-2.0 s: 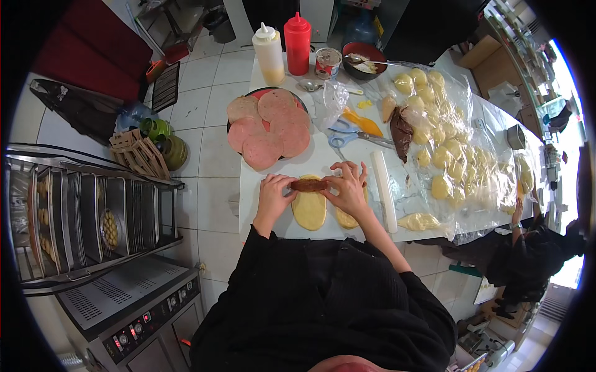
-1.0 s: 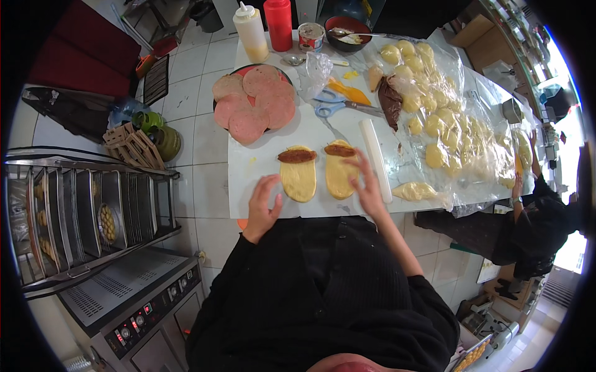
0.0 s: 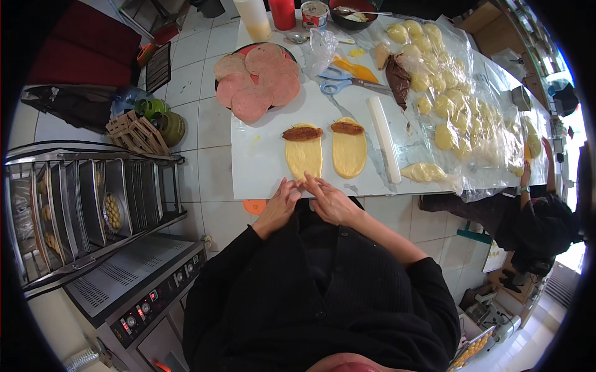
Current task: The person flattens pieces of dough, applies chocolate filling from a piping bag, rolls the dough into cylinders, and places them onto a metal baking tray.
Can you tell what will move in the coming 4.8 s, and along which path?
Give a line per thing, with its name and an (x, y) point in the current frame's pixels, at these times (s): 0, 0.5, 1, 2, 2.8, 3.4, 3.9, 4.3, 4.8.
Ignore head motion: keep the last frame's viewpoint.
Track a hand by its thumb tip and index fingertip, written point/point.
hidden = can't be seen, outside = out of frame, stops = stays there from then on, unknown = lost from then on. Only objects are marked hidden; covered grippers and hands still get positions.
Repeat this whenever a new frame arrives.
left hand: (295, 199)/(299, 194) (293, 200)/(297, 195) (292, 206)/(295, 201) (331, 197)/(339, 193) (329, 196)/(339, 193) (326, 194)/(335, 190) (330, 196)/(336, 194) (325, 196)/(335, 192) (292, 178)/(291, 166)
right hand: (316, 202)/(311, 171) (322, 209)/(308, 177) (326, 210)/(314, 177) (354, 201)/(358, 169) (357, 203)/(358, 176) (355, 205)/(351, 177) (361, 204)/(355, 179) (360, 204)/(355, 178) (365, 183)/(370, 162)

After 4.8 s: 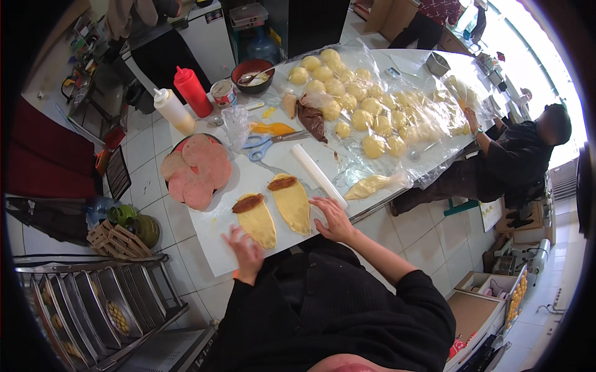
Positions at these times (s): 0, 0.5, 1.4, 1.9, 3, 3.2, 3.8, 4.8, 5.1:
left hand: (255, 243)/(249, 233) (233, 245)/(221, 240) (231, 243)/(228, 244) stops

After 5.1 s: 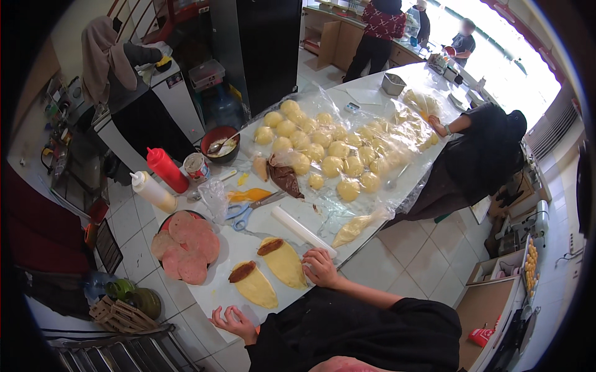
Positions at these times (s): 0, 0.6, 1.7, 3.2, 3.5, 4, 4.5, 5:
left hand: (232, 308)/(232, 310) (232, 310)/(231, 309) (203, 315)/(202, 310) (98, 195)/(93, 181) (81, 226)/(74, 218) (81, 271)/(84, 265) outside/(91, 363) (149, 330)/(142, 319)
right hand: (306, 266)/(306, 262) (303, 266)/(305, 259) (349, 266)/(355, 250) (164, 344)/(149, 325) outside outside/(179, 368) (249, 316)/(237, 311) (302, 202)/(303, 196)

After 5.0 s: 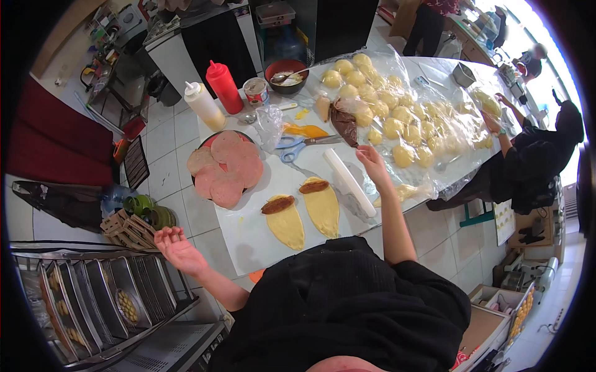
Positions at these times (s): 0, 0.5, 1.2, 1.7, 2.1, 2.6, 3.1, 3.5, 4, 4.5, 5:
chocolate piping bag: (345, 125) (339, 116) (376, 130) (367, 147) (336, 161) (332, 160) (338, 141) (353, 183) (360, 172) (370, 173) (361, 172)
left hand: (163, 243)/(158, 231) (156, 246)/(151, 239) (161, 244)/(158, 237) (201, 204)/(197, 198) (305, 173)/(294, 143) (324, 157)/(317, 136) (336, 149)/(325, 135) (350, 176)/(347, 177) (354, 187)/(349, 160) (207, 230)/(200, 227) (211, 222)/(204, 220)
right hand: (359, 152)/(360, 148) (332, 127)/(343, 109) (376, 131)/(368, 111) (380, 137)/(366, 115) (338, 156)/(324, 143) (312, 179)/(306, 158) (306, 165)/(305, 153) (299, 172)/(293, 156) (362, 158)/(350, 166) (401, 158)/(392, 170) (390, 156)/(383, 170)

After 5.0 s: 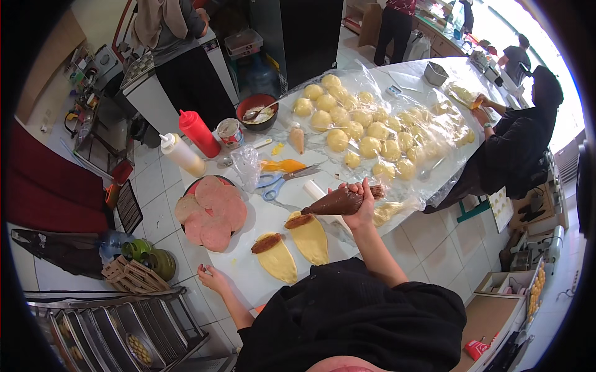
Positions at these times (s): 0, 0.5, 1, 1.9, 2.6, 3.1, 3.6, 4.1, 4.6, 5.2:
chocolate piping bag: (339, 202) (342, 202) (344, 203) (348, 203) (348, 202) (351, 201) (350, 201) (351, 201) (358, 196) (385, 179)
right hand: (367, 178)/(362, 194) (371, 180)/(365, 195) (373, 181)/(367, 195) (377, 180)/(371, 196) (379, 180)/(372, 195) (383, 181)/(375, 195) (381, 180)/(375, 195) (382, 179)/(374, 193) (391, 175)/(384, 191) (421, 163)/(415, 179)

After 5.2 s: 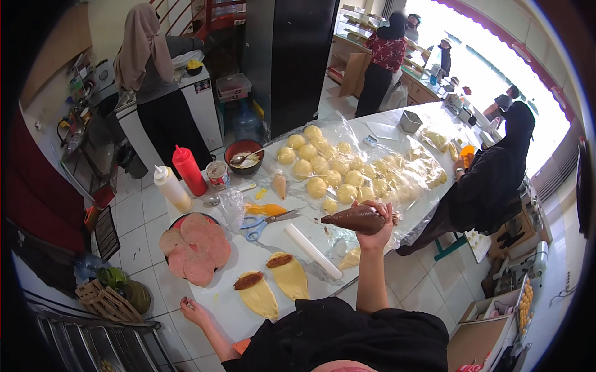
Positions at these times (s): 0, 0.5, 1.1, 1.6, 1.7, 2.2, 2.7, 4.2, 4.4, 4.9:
chocolate piping bag: (359, 219) (363, 220) (362, 216) (360, 211) (361, 212) (360, 211) (361, 212) (360, 212) (360, 212) (338, 231)
right hand: (392, 203)/(386, 218) (397, 205)/(390, 219) (396, 202)/(388, 217) (393, 197)/(386, 212) (393, 197)/(386, 211) (394, 198)/(387, 212) (396, 198)/(388, 212) (394, 198)/(387, 212) (393, 198)/(387, 212) (371, 209)/(361, 225)

